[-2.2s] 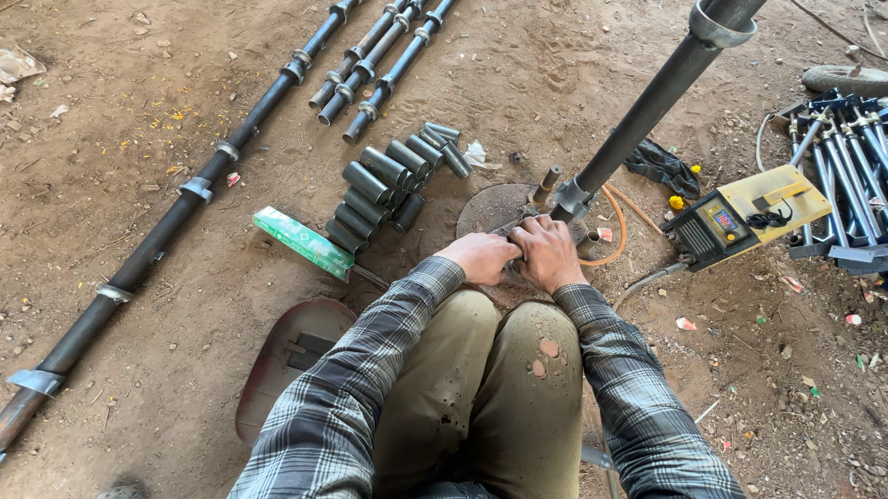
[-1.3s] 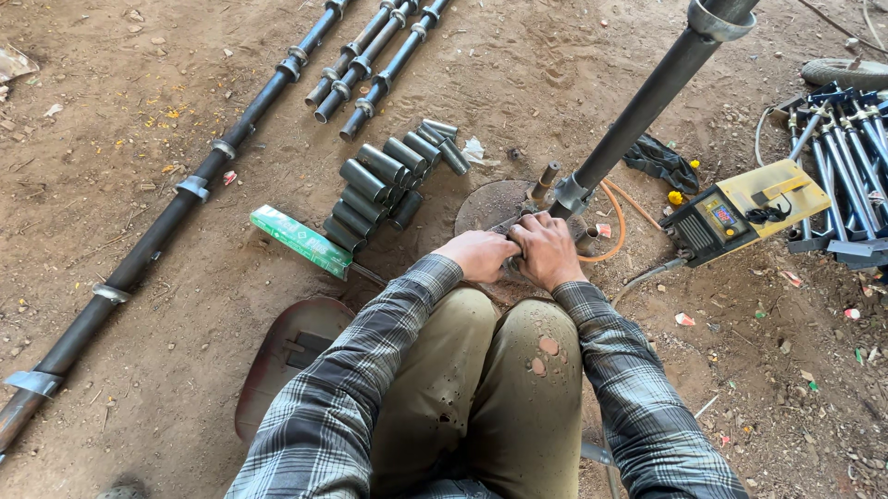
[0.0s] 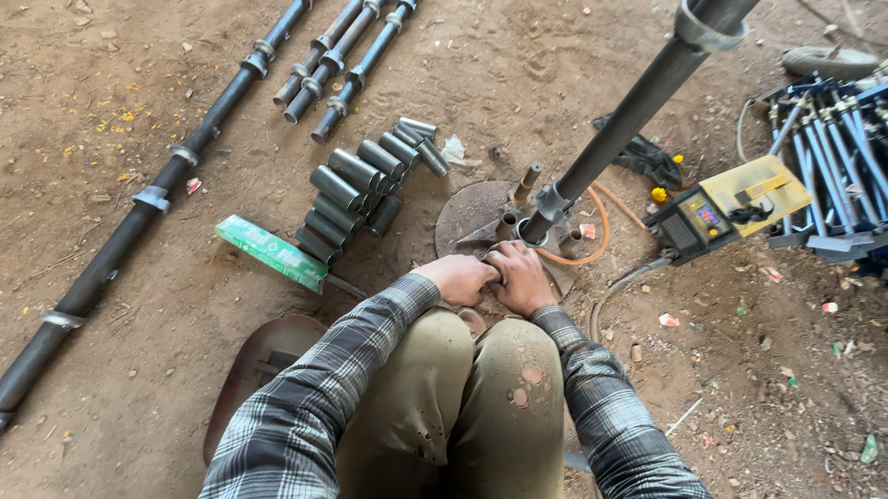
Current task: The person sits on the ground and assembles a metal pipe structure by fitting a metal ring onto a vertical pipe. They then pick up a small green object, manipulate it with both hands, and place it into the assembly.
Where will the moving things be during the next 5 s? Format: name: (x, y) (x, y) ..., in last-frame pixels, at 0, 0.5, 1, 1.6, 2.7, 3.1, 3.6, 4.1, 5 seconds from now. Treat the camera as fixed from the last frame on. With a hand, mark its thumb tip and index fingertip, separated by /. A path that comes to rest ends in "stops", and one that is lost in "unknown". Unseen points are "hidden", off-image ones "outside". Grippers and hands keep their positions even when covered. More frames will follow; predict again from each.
left hand: (480, 299)/(488, 285) (480, 299)/(493, 284) (466, 312)/(483, 299) (492, 313)/(493, 296) (481, 309)/(493, 296) stops
right hand: (490, 277)/(482, 256) (487, 279)/(479, 251) (472, 285)/(468, 236) (474, 286)/(489, 225) (480, 287)/(494, 233) stops

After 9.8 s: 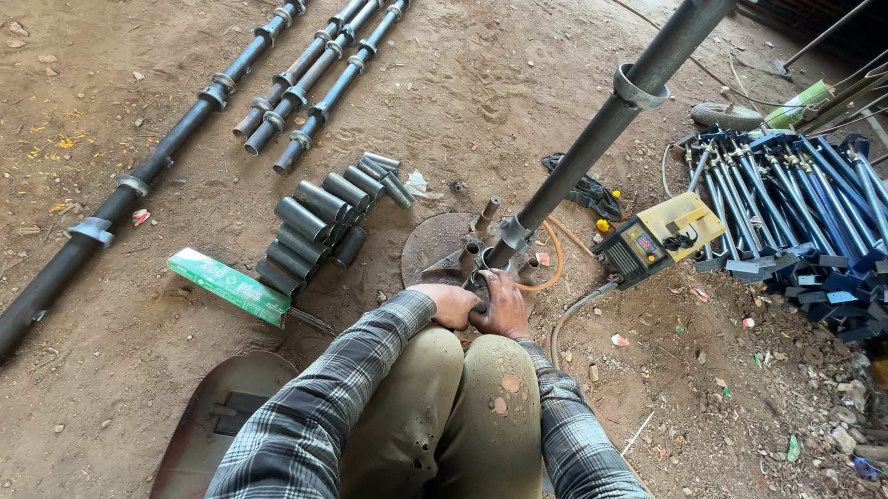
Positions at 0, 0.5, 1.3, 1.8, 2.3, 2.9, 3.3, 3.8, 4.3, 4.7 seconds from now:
left hand: (464, 327)/(478, 314) (469, 326)/(487, 310) (359, 318)/(371, 288) (353, 294)/(357, 266) (450, 314)/(458, 285) (466, 338)/(479, 322) (471, 339)/(484, 332) (463, 356)/(471, 329) (472, 353)/(479, 332) (475, 350)/(475, 339)
right hand: (463, 304)/(473, 254) (459, 304)/(477, 255) outside (784, 437)/(793, 458) (514, 316)/(528, 307) (491, 393)/(507, 388) (492, 405)/(501, 400) (495, 411)/(499, 409) (490, 381)/(502, 375) (501, 365)/(507, 373)

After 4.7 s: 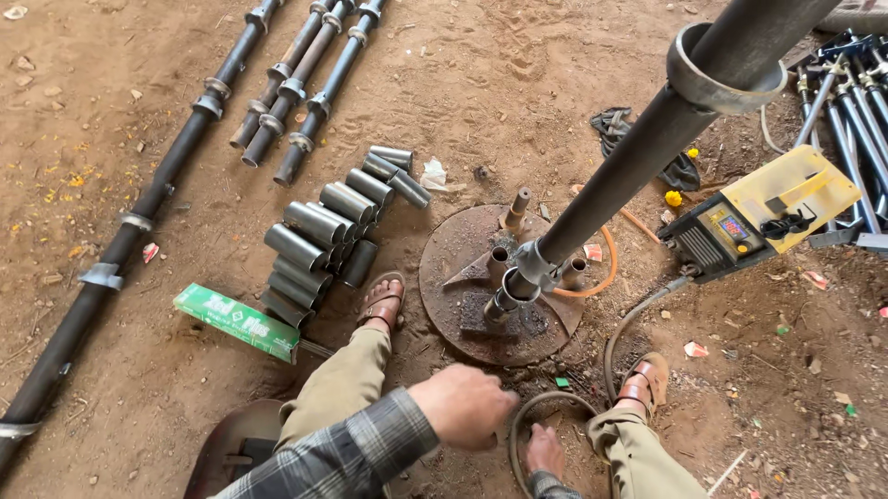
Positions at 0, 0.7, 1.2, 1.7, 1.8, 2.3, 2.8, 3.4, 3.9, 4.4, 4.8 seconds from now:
small green and tan packet: hidden (584, 332) (594, 368) (594, 390) (593, 395) (591, 404) (591, 406) (587, 410) (575, 414) (587, 409) (589, 419)
left hand: (487, 434)/(489, 413) (581, 373)/(582, 320) (587, 390)/(583, 364) (580, 397)/(581, 382) (579, 400)/(580, 386) (579, 412)/(573, 399) (579, 414)/(576, 399) (569, 416)/(570, 402) (567, 423)/(565, 408) (570, 410)/(570, 395) (572, 412)/(567, 403)
right hand: (537, 409)/(546, 414) (593, 315)/(597, 309) (612, 378)/(614, 361) (598, 411)/(601, 392) (601, 410)/(603, 397) (599, 410)/(602, 402) (599, 408)/(602, 401) (591, 414)/(598, 404) (586, 429)/(589, 406) (588, 426)/(593, 403) (588, 432)/(591, 412)

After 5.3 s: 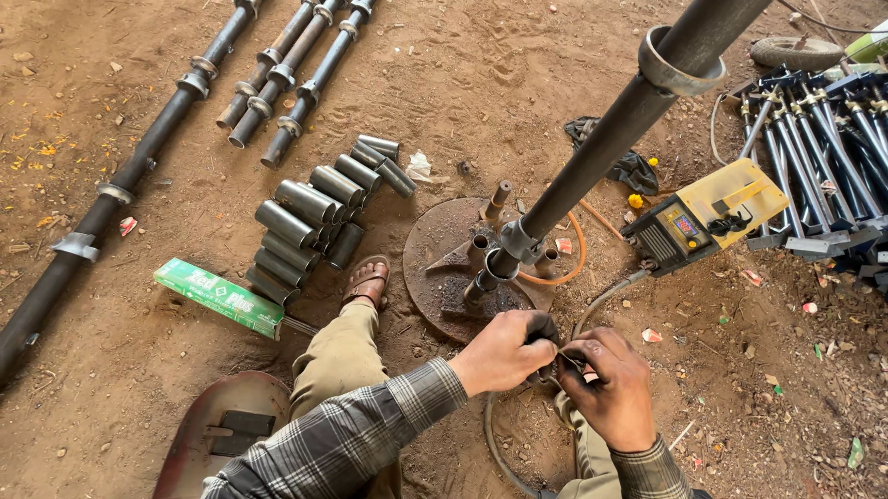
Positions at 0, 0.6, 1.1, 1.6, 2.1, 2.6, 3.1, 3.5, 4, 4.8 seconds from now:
small green and tan packet: (565, 356) (586, 348) (570, 356) (565, 353) (571, 344) (574, 343) (577, 341) (573, 347) (570, 346) (559, 342)
left hand: (549, 344)/(546, 349) (544, 348)/(542, 327) (556, 349)/(555, 336) (548, 342)/(545, 332) (552, 349)/(555, 330) (553, 348)/(561, 332) (553, 349)/(562, 340) (554, 352)/(554, 343) (555, 357)/(548, 339) (543, 345)/(535, 314)
right hand: (564, 371)/(568, 351) (572, 353)/(580, 343) (568, 370)/(568, 352) (559, 370)/(563, 357) (564, 363)/(565, 345) (564, 365)/(567, 344) (564, 360)/(574, 331) (563, 366)/(577, 335) (563, 366)/(576, 337) (558, 352)/(561, 340)

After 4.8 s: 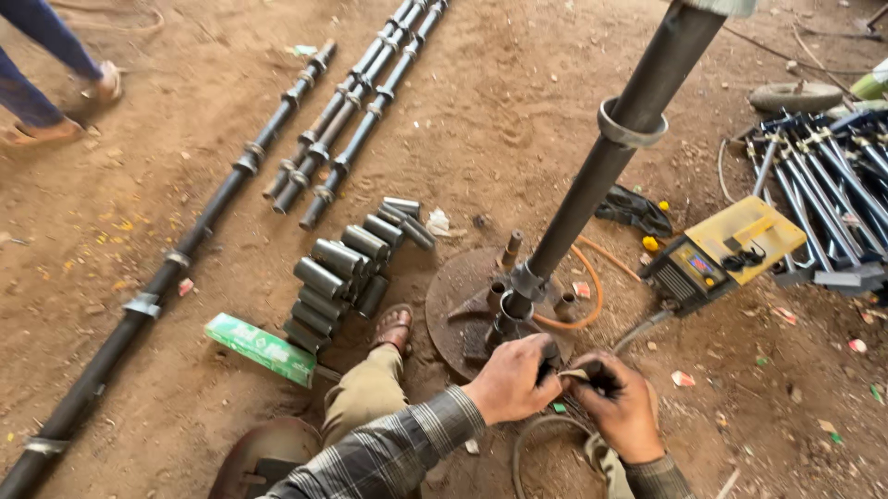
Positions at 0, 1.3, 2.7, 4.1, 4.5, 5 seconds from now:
left hand: (555, 376)/(546, 347) (557, 365)/(553, 367) (563, 379)/(564, 360) (565, 377)/(566, 359) (566, 380)/(562, 367) (563, 377)/(562, 369)
right hand: (573, 385)/(575, 374) (561, 385)/(571, 348) (575, 388)/(577, 369) (575, 390)/(565, 384) stops

